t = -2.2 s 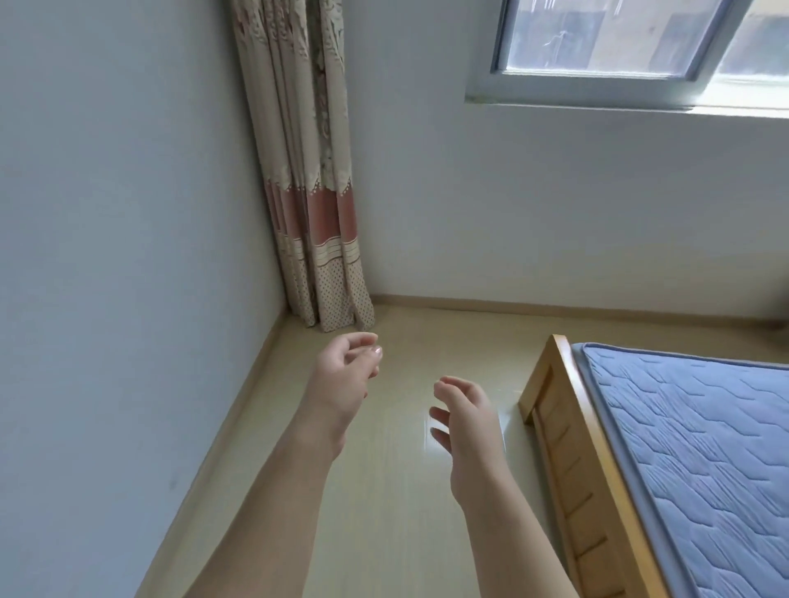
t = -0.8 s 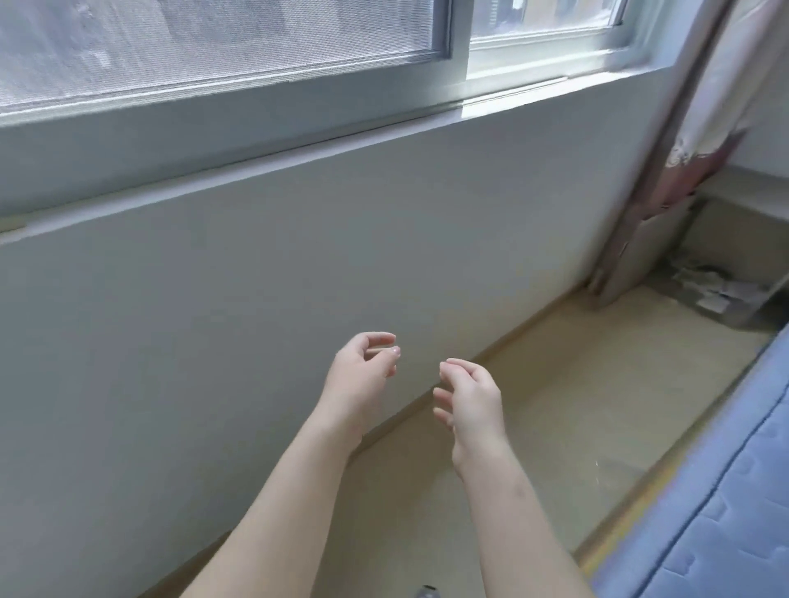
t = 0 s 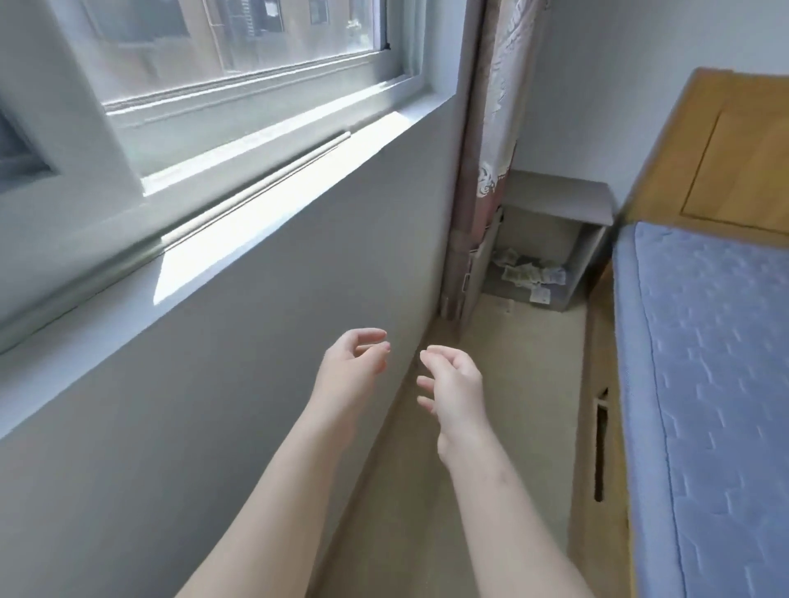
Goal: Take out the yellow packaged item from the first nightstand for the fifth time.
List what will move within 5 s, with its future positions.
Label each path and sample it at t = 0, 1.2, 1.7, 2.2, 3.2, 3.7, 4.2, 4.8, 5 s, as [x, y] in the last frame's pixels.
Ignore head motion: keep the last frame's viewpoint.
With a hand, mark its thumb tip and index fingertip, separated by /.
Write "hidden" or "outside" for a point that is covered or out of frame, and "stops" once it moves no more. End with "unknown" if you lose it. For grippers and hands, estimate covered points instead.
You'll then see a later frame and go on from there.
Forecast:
yellow and white packet: [540, 293] [540, 293] [540, 293] [540, 293] [539, 296] [534, 292] [525, 287] stops
yellow and white packet: [504, 306] [504, 306] [504, 306] [504, 306] [503, 305] [495, 304] [497, 306] [497, 305] [511, 290]
left hand: [385, 346]/[391, 334] [550, 168]/[553, 165] [552, 194]/[554, 192] [525, 272]/[525, 272] [510, 313]/[512, 303] [498, 309]/[503, 304] [505, 310]/[497, 302] [498, 300]/[500, 301] [510, 287]/[516, 286]
right hand: [423, 355]/[421, 350] [566, 174]/[565, 173] [570, 200]/[569, 199] [537, 273]/[538, 272] [529, 304]/[535, 289] [533, 294]/[533, 291] [526, 286]/[524, 285] [529, 283]/[527, 281] [522, 281]/[523, 279]

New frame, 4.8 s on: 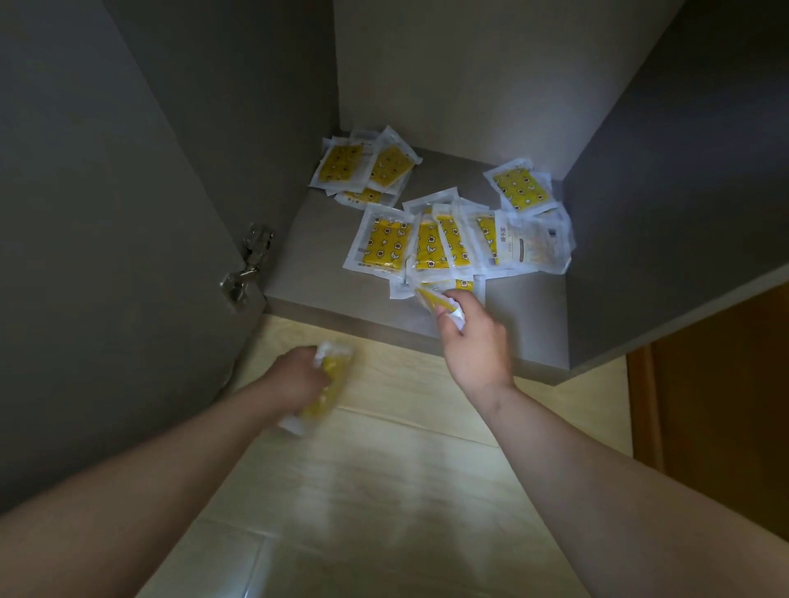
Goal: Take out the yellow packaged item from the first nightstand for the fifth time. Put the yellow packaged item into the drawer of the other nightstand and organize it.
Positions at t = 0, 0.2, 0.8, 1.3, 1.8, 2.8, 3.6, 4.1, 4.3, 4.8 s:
yellow and white packet: [440, 305] [416, 303] [348, 280] [372, 245] [358, 281] [347, 306] hidden hidden hidden hidden
yellow and white packet: [319, 386] [364, 341] [319, 279] hidden hidden hidden hidden hidden hidden hidden
pair of yellow and white packets: [383, 243] [383, 243] [383, 243] [374, 254] [365, 266] [360, 293] hidden hidden hidden hidden
left hand: [320, 371]/[335, 362] [357, 331]/[380, 331] [348, 279]/[351, 268] [371, 229]/[342, 233] [363, 275]/[350, 259] [357, 305]/[358, 297] unknown
right hand: [441, 305]/[437, 289] [408, 305]/[415, 290] [446, 234]/[449, 215] [393, 262]/[407, 225] [398, 284]/[383, 260] [356, 303]/[370, 290] unknown

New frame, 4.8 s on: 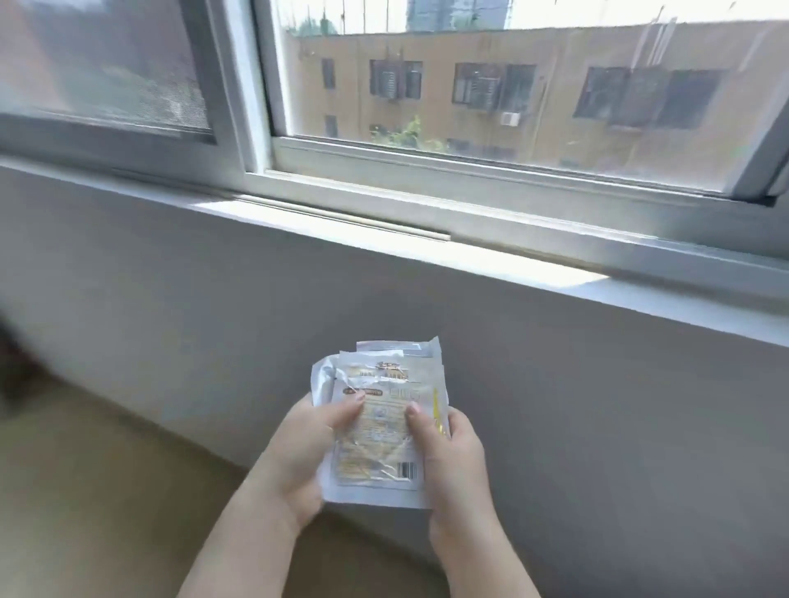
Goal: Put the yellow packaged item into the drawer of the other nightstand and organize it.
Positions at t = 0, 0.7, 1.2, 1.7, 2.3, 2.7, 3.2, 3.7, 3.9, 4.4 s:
yellow and white packet: [382, 428] [20, 347] outside outside outside outside hidden hidden hidden hidden
pair of yellow and white packets: [414, 395] [39, 316] outside outside outside outside hidden hidden hidden hidden
left hand: [371, 397]/[391, 387] outside outside outside outside unknown
right hand: [399, 409]/[401, 407] [34, 327]/[38, 330] outside outside outside outside unknown

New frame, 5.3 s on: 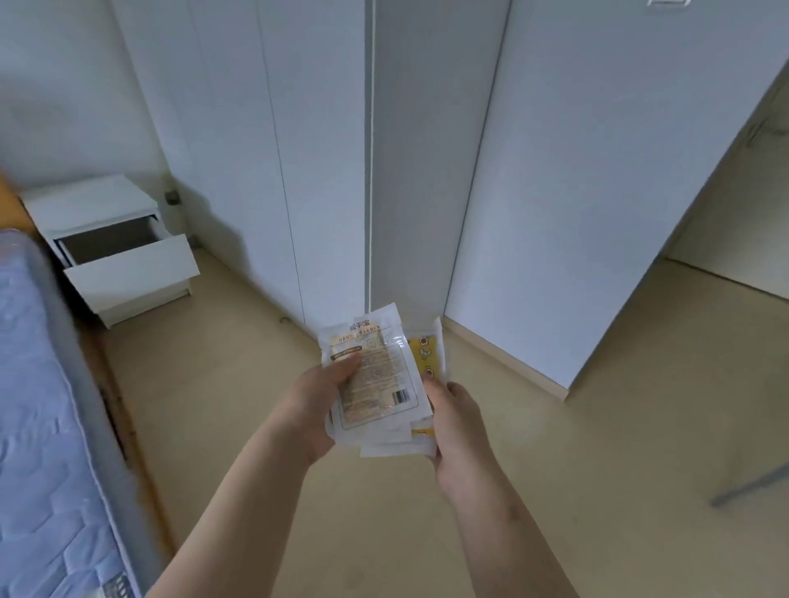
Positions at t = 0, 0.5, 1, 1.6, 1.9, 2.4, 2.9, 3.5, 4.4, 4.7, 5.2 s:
yellow and white packet: [374, 375] [263, 231] [168, 199] [98, 174] [75, 173] [63, 195] [87, 234] [105, 259] [115, 256] [130, 248] [141, 246]
yellow and white packet: hidden hidden hidden hidden hidden hidden [93, 233] [109, 259] [111, 255] [114, 253] [128, 257]
pair of yellow and white packets: [422, 370] [292, 219] [191, 187] [119, 164] [95, 164] [82, 188] [126, 227] [134, 254] [130, 249] hidden hidden
left hand: [359, 357]/[376, 357] [256, 222]/[264, 224] [160, 191]/[166, 194] [92, 170]/[96, 175] [69, 170]/[74, 170] [55, 192]/[60, 195] [80, 231]/[81, 235] [101, 257]/[102, 259] [113, 255]/[112, 255] [113, 249]/[113, 258] [124, 255]/[124, 261]
right hand: [415, 375]/[413, 392] [290, 225]/[289, 235] [190, 191]/[189, 200] [123, 169]/[124, 178] [97, 166]/[102, 177] [83, 189]/[85, 194] [129, 220]/[130, 224] [138, 252]/[136, 251] [118, 246]/[125, 253] [134, 248]/[131, 245] [147, 244]/[145, 243]

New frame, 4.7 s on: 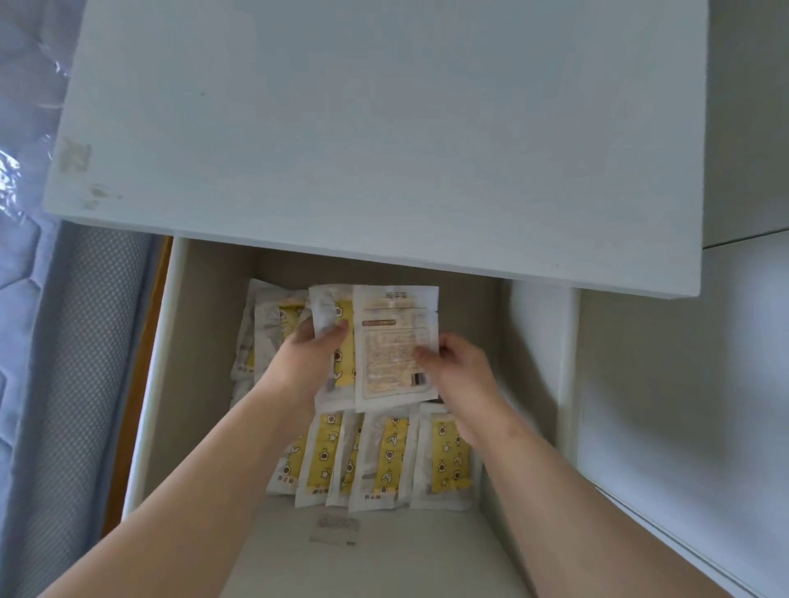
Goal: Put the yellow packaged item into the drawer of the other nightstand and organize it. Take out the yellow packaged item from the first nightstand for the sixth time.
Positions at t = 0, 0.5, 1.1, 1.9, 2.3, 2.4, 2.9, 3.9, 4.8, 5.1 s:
yellow and white packet: [396, 346] [432, 337] [440, 343] [418, 349] [409, 350] [405, 349] [403, 347] [416, 358] [394, 381] [394, 381]
yellow and white packet: [339, 346] [374, 349] [386, 342] [356, 343] [356, 343] [356, 343] [350, 344] [359, 357] [330, 382] [330, 382]
left hand: [350, 318]/[339, 311] [370, 325]/[364, 313] [370, 329]/[377, 304] [366, 343]/[354, 279] [324, 325]/[310, 283] [319, 324]/[305, 286] [363, 355]/[373, 289] [394, 400]/[383, 327] unknown
right hand: [409, 345]/[406, 339] [459, 337]/[455, 334] [420, 360]/[416, 348] [398, 360]/[421, 305] [391, 362]/[412, 306] [389, 361]/[408, 305] [381, 357]/[405, 302] [417, 415]/[452, 351] unknown

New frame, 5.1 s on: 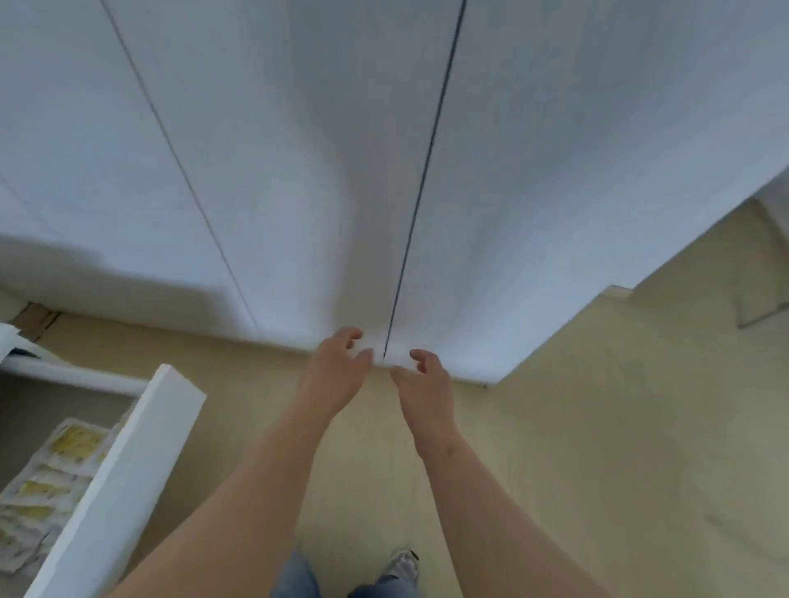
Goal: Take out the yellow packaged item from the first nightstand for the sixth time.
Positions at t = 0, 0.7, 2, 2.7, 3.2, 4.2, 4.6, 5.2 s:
left hand: [380, 346]/[372, 330] outside unknown
right hand: [402, 366]/[416, 346] outside unknown

